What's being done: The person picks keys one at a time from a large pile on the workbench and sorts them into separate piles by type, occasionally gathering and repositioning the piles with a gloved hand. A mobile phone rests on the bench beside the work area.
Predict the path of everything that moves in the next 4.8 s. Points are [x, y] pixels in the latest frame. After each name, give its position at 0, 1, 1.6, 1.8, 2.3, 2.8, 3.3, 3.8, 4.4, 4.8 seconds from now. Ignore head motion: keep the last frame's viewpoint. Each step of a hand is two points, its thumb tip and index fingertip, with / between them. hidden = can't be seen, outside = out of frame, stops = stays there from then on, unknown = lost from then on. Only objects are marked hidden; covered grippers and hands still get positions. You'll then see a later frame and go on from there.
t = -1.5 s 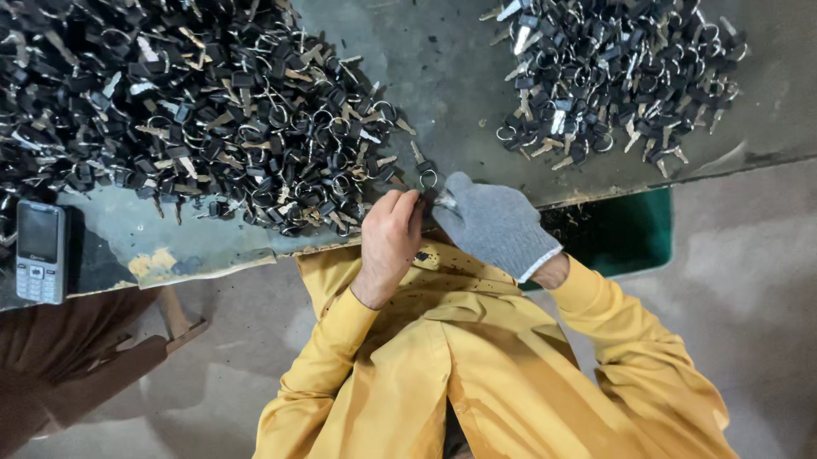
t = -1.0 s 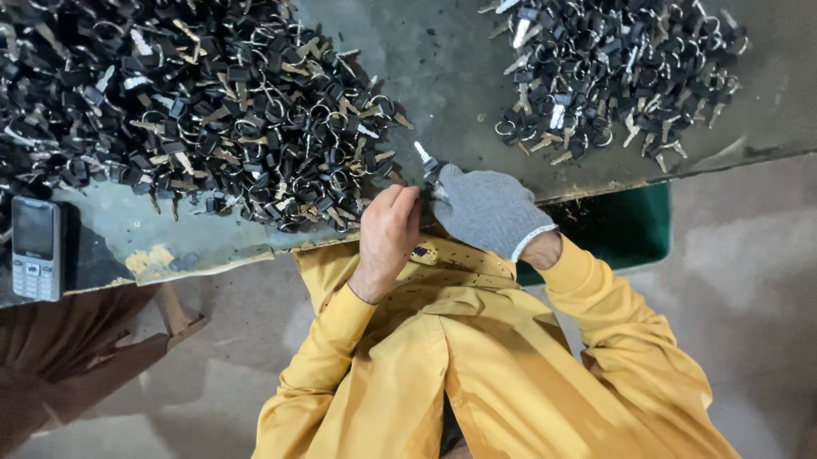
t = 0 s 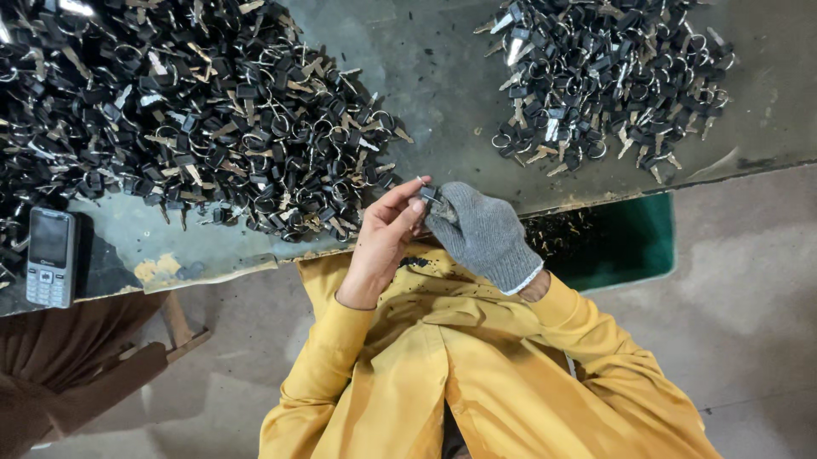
small knife with wrapped handle: [443, 210] [441, 202] [431, 201] [443, 202] [435, 207] [437, 206] [442, 204] [471, 179] [470, 165] [455, 182]
black-headed keys on a ring: [428, 195] [430, 184] [427, 189] [423, 185] [429, 186] [429, 183] [427, 193] [449, 168] hidden hidden
black-headed keys on a ring: hidden hidden hidden hidden hidden hidden hidden hidden [379, 178] [427, 191]
left hand: [422, 206]/[426, 178] [417, 214]/[420, 201] [418, 209]/[419, 198] [419, 207]/[412, 179] [417, 206]/[420, 183] [417, 207]/[418, 178] [418, 213]/[418, 185] [397, 210]/[410, 180] [369, 175]/[366, 164] [429, 194]/[421, 181]
right hand: [432, 215]/[445, 195] [441, 208]/[455, 198] [436, 205]/[446, 193] [436, 208]/[453, 200] [435, 216]/[445, 199] [432, 210]/[446, 194] [432, 217]/[450, 200] [451, 189]/[470, 167] [456, 179]/[472, 143] [441, 201]/[449, 165]

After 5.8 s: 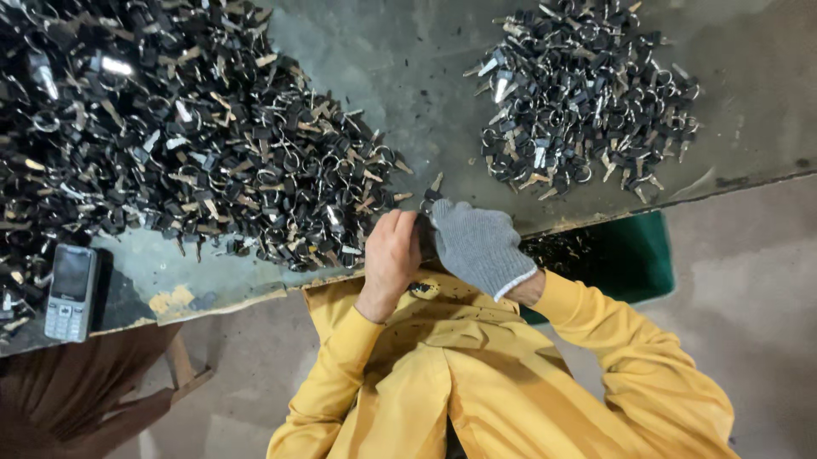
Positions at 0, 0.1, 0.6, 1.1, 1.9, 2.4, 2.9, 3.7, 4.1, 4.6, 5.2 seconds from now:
small knife with wrapped handle: [433, 223] [430, 219] [444, 222] [437, 221] [438, 226] [451, 226] [461, 211] [443, 223] [436, 224] [427, 225] [442, 227]
left hand: [411, 230]/[414, 213] [411, 228]/[412, 212] [412, 237]/[413, 218] [414, 233]/[410, 210] [418, 222]/[419, 198] [425, 232]/[433, 215] [415, 225]/[422, 211] [425, 227]/[417, 217] [417, 231]/[418, 225] [416, 228]/[418, 199] [425, 220]/[430, 196]
right hand: [443, 230]/[453, 222] [441, 227]/[450, 219] [437, 234]/[455, 220] [433, 227]/[449, 218] [430, 241]/[441, 222] [430, 239]/[450, 220] [450, 220]/[459, 200] [436, 230]/[447, 216] [437, 225]/[448, 216] [433, 233]/[437, 219] [431, 236]/[444, 219]

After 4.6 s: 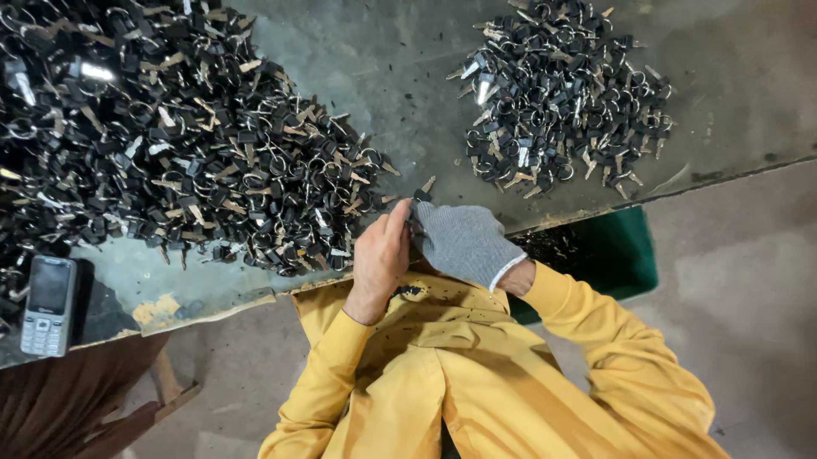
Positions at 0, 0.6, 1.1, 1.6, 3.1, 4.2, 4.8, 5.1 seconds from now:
small knife with wrapped handle: [415, 227] [430, 227] [432, 227] [434, 226] [424, 226] [414, 230] [422, 226] [426, 225]
black-headed keys on a ring: [416, 204] [416, 213] [407, 205] [415, 213] [466, 148] stops
left hand: [404, 230]/[406, 202] [414, 222]/[418, 198] [400, 228]/[397, 215] [405, 232]/[401, 222] [395, 224]/[389, 214] [395, 237]/[393, 223] [398, 246]/[402, 236] [400, 237]/[396, 222]
right hand: [421, 234]/[425, 221] [420, 236]/[432, 220] [424, 228]/[443, 224] [429, 236]/[450, 224] [418, 237]/[433, 222] [415, 236]/[430, 227] [416, 233]/[432, 223] [419, 236]/[436, 221]

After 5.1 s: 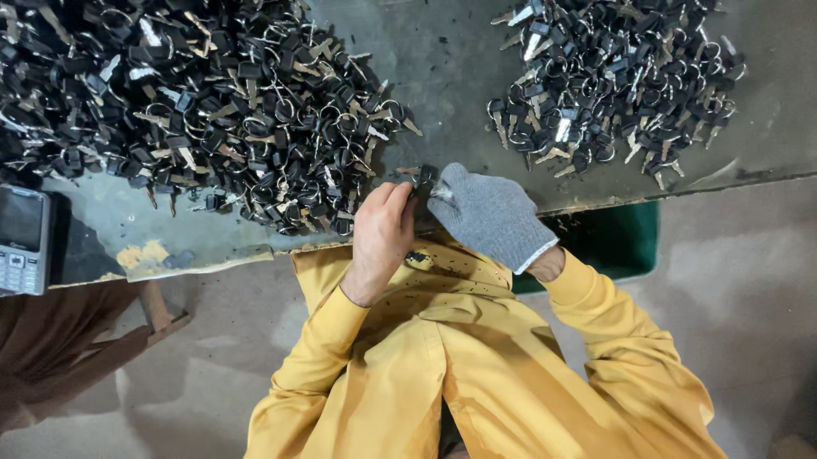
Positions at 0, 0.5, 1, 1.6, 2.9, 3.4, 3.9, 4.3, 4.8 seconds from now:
small knife with wrapped handle: [442, 193] [431, 188] [431, 196] [430, 206] [440, 190] [439, 185] hidden hidden hidden
left hand: [411, 202]/[409, 185] [409, 201]/[408, 178] [405, 198]/[413, 175] [409, 201]/[407, 173] [411, 196]/[414, 179] [413, 192]/[412, 176] [412, 197]/[415, 175] [411, 195]/[414, 168] [412, 197]/[411, 176]
right hand: [433, 204]/[453, 189] [428, 196]/[445, 183] [429, 207]/[435, 189] [435, 210]/[445, 198] [436, 196]/[452, 185] [434, 192]/[453, 181] [436, 205]/[451, 197] stops

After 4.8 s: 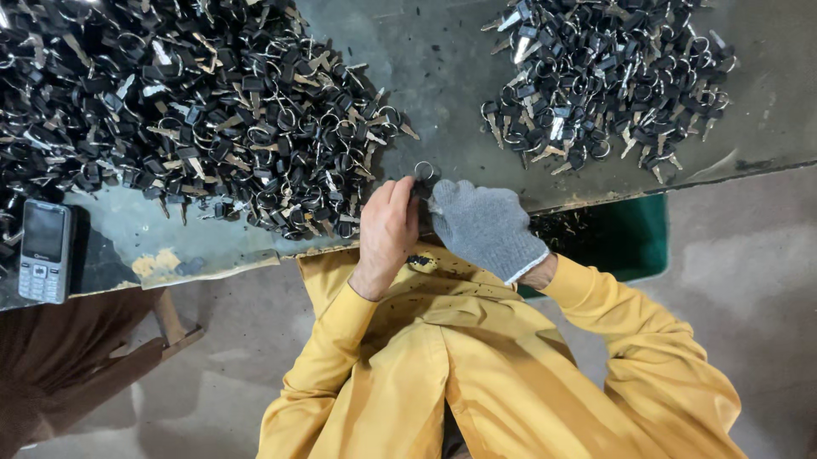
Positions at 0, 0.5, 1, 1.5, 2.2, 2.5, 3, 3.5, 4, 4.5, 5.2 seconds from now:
small knife with wrapped handle: hidden [432, 198] [469, 162] [487, 158] [451, 188] [442, 191] [445, 191] [448, 190] [448, 202] [447, 192] [459, 194]
black-headed keys on a ring: [424, 177] [424, 177] [457, 168] [483, 155] [520, 137] stops
black-headed keys on a ring: [391, 117] [391, 117] [391, 117] [409, 176] [435, 170] [434, 173] [428, 174] [427, 170] [433, 187] [434, 172] [439, 178]
left hand: [413, 201]/[412, 180] [409, 200]/[414, 180] [397, 178]/[410, 143] [405, 190]/[413, 166] [423, 194]/[417, 179] [419, 197]/[417, 185] [416, 192]/[415, 180] [416, 199]/[419, 174] [430, 202]/[434, 174] [418, 205]/[422, 183] [426, 188]/[433, 159]
right hand: [435, 208]/[449, 199] [431, 205]/[439, 193] [454, 179]/[474, 162] [476, 167]/[493, 136] [442, 198]/[459, 181] [439, 197]/[455, 186] [440, 196]/[459, 191] [443, 200]/[463, 187] [434, 216]/[446, 194] [444, 196]/[458, 188] [450, 205]/[460, 180]

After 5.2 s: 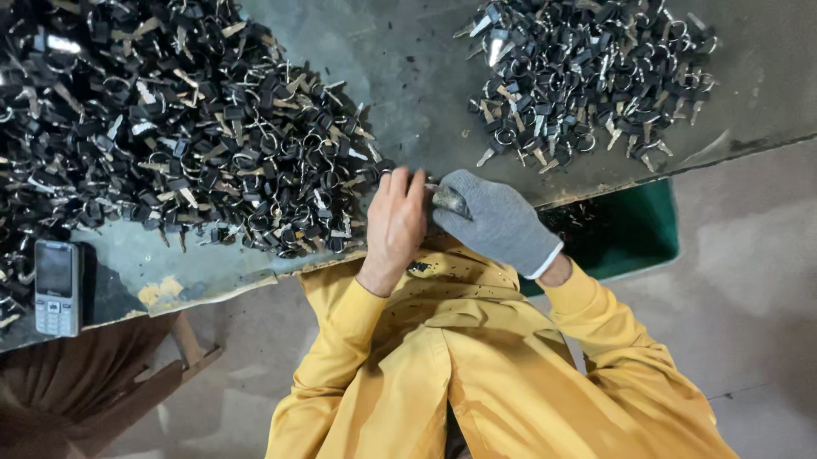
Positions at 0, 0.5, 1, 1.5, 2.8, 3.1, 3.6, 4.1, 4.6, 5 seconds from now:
small knife with wrapped handle: [448, 199] [435, 198] [434, 203] [433, 207] [470, 151] [441, 194] [430, 198] [429, 199] [428, 200] [431, 207]
black-headed keys on a ring: [428, 185] [426, 181] [423, 178] [422, 176] [461, 99] stops
black-headed keys on a ring: hidden hidden hidden hidden [369, 171] [419, 201] [418, 182] [421, 188] stops
left hand: [417, 196]/[420, 166] [410, 209]/[411, 194] [411, 206]/[408, 184] [413, 206]/[408, 182] [360, 193]/[364, 166] [419, 203]/[420, 186] [410, 203]/[405, 191] [404, 208]/[406, 193] [403, 212]/[403, 197] [405, 217]/[405, 200]
right hand: [439, 211]/[448, 185] [433, 203]/[446, 192] [435, 213]/[444, 198] [429, 214]/[433, 188] [450, 168]/[465, 132] [428, 214]/[433, 174] [425, 208]/[443, 197] [433, 207]/[447, 197] [431, 212]/[444, 198] [427, 212]/[442, 199]

